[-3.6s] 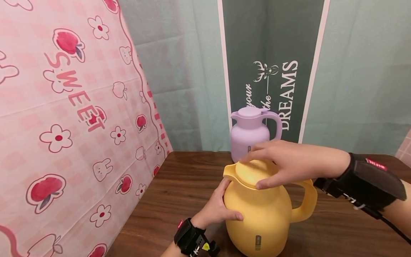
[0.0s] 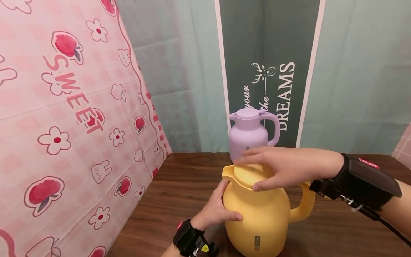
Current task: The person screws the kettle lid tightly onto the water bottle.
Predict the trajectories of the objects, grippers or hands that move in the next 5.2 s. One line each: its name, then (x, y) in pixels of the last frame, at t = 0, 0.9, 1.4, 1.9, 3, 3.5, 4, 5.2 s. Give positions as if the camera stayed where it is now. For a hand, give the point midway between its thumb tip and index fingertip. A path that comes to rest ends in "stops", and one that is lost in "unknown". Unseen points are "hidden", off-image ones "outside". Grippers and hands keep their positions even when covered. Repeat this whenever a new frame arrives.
yellow thermos kettle: (258, 213) (257, 213) (256, 213) (256, 213) (258, 210) (261, 207) (278, 198) (299, 177)
yellow kettle lid: (253, 172) (253, 172) (251, 172) (251, 171) (256, 169) (260, 167) (279, 158) (302, 140)
left hand: (244, 194) (245, 193) (244, 194) (248, 196) (237, 233) (241, 231) (256, 229) (287, 208)

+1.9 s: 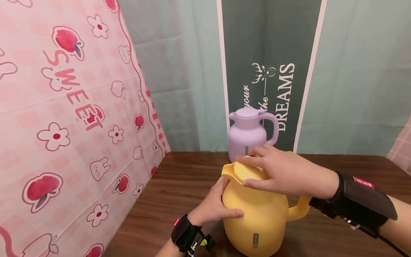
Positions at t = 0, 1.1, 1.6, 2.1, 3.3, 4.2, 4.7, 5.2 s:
yellow thermos kettle: (256, 211) (256, 209) (260, 206) (277, 197) (297, 176) (303, 160) (304, 153) (307, 148)
yellow kettle lid: (251, 170) (255, 169) (259, 166) (278, 158) (301, 140) (308, 125) (309, 120) (312, 117)
left hand: (248, 194) (235, 231) (240, 230) (254, 227) (285, 208) (294, 191) (294, 195) (291, 191)

